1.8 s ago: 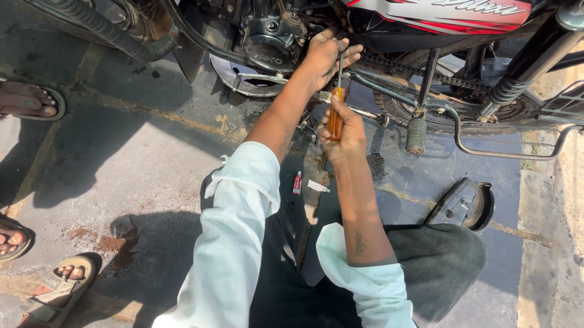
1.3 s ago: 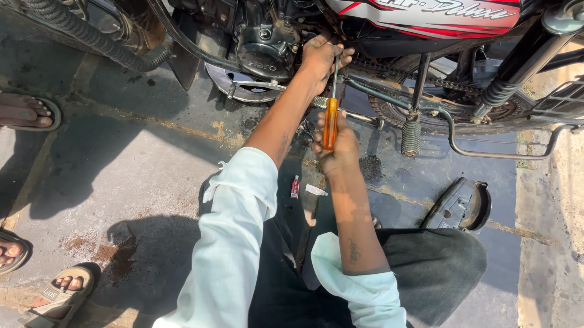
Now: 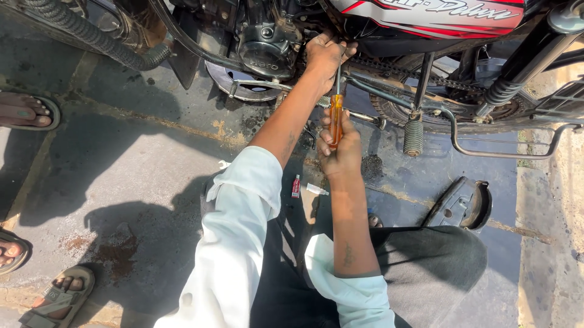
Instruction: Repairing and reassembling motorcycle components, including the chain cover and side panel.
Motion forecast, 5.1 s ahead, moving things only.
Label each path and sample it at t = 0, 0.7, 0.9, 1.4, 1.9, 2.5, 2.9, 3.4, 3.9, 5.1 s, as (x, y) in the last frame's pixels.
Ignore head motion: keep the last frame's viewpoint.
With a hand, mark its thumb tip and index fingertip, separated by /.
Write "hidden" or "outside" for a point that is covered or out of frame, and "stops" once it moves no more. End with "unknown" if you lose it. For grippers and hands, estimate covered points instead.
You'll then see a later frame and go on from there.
orange-handled screwdriver: (337, 100) (344, 96) (342, 98) (348, 98) (338, 89) (335, 87) (330, 92) (323, 89) (333, 89) (329, 88)
left hand: (343, 48)/(343, 34) (346, 47)/(343, 32) (345, 44)/(347, 33) (345, 47)/(343, 35) (348, 63)/(347, 71) (338, 86)/(345, 99) (333, 86)/(337, 106) (330, 87)/(333, 106) (335, 78)/(337, 99) (339, 92)/(340, 108)
right hand: (346, 111)/(332, 111) (340, 118)/(345, 115) (350, 111)/(344, 110) (337, 114)/(360, 103) (330, 103)/(343, 97) (334, 93)/(334, 100) (323, 106)/(333, 100) (336, 106)/(330, 100) (325, 106)/(339, 98) (342, 107)/(334, 97)

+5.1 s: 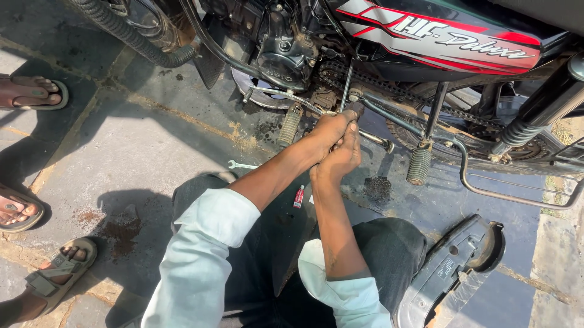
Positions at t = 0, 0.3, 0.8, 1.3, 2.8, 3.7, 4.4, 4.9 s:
orange-handled screwdriver: (343, 108) (343, 111) (340, 110) (390, 161) (371, 170) (330, 190) (379, 172) (387, 165)
blue cloth: hidden hidden hidden (335, 237) (344, 252) (293, 226) (272, 200) (282, 203)
left hand: (353, 113)/(352, 127) (353, 113)/(351, 127) (351, 118)/(340, 123) (407, 169)/(391, 182) (389, 188)/(368, 190) (335, 208)/(319, 194) (315, 229)/(318, 209) (312, 229)/(316, 214)
right hand: (354, 127)/(347, 117) (354, 130)/(342, 121) (342, 124)/(335, 118) (316, 87)/(335, 62) (333, 230)/(343, 210) (315, 225)/(327, 204) (378, 170)/(376, 169) (389, 162)/(387, 161)

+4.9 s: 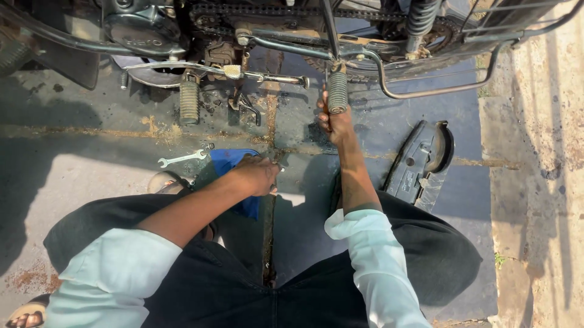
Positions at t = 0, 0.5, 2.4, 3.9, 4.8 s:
orange-handled screwdriver: (326, 98) (326, 128) hidden (330, 197) (328, 212)
left hand: (276, 191)/(275, 175) (267, 182)/(271, 174) (211, 114)/(197, 106) (208, 110)/(206, 112) (206, 111)/(204, 110)
right hand: (326, 94)/(325, 95) (323, 127)/(320, 131) outside (336, 206)/(329, 193) (334, 211)/(329, 204)

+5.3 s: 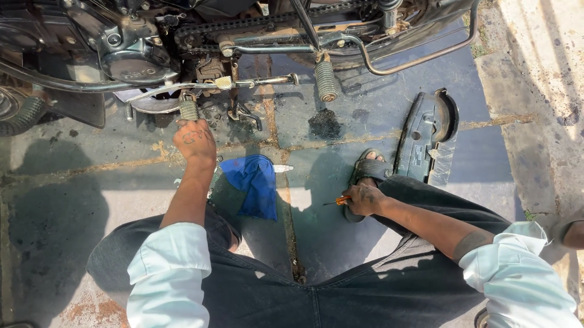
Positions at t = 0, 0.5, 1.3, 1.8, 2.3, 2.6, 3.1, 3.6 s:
orange-handled screwdriver: (342, 200) (339, 201) (338, 200) (331, 190) (338, 163) (296, 199) stops
blue cloth: (253, 183) (253, 183) (253, 183) (253, 183) (253, 183) (253, 183) (253, 187) (263, 165)
left hand: (202, 129)/(199, 129) (203, 130)/(198, 129) (206, 132)/(198, 133) (204, 134)/(199, 135) (215, 142)/(196, 130) (213, 137)/(200, 129) (208, 133)/(209, 133) (245, 128)/(235, 124)
right hand: (347, 200)/(342, 197) (346, 202)/(339, 196) (348, 206)/(342, 196) (343, 195)/(335, 188) (345, 177)/(343, 168) (342, 208)/(339, 198) (263, 207)/(258, 191) (276, 147)/(276, 149)

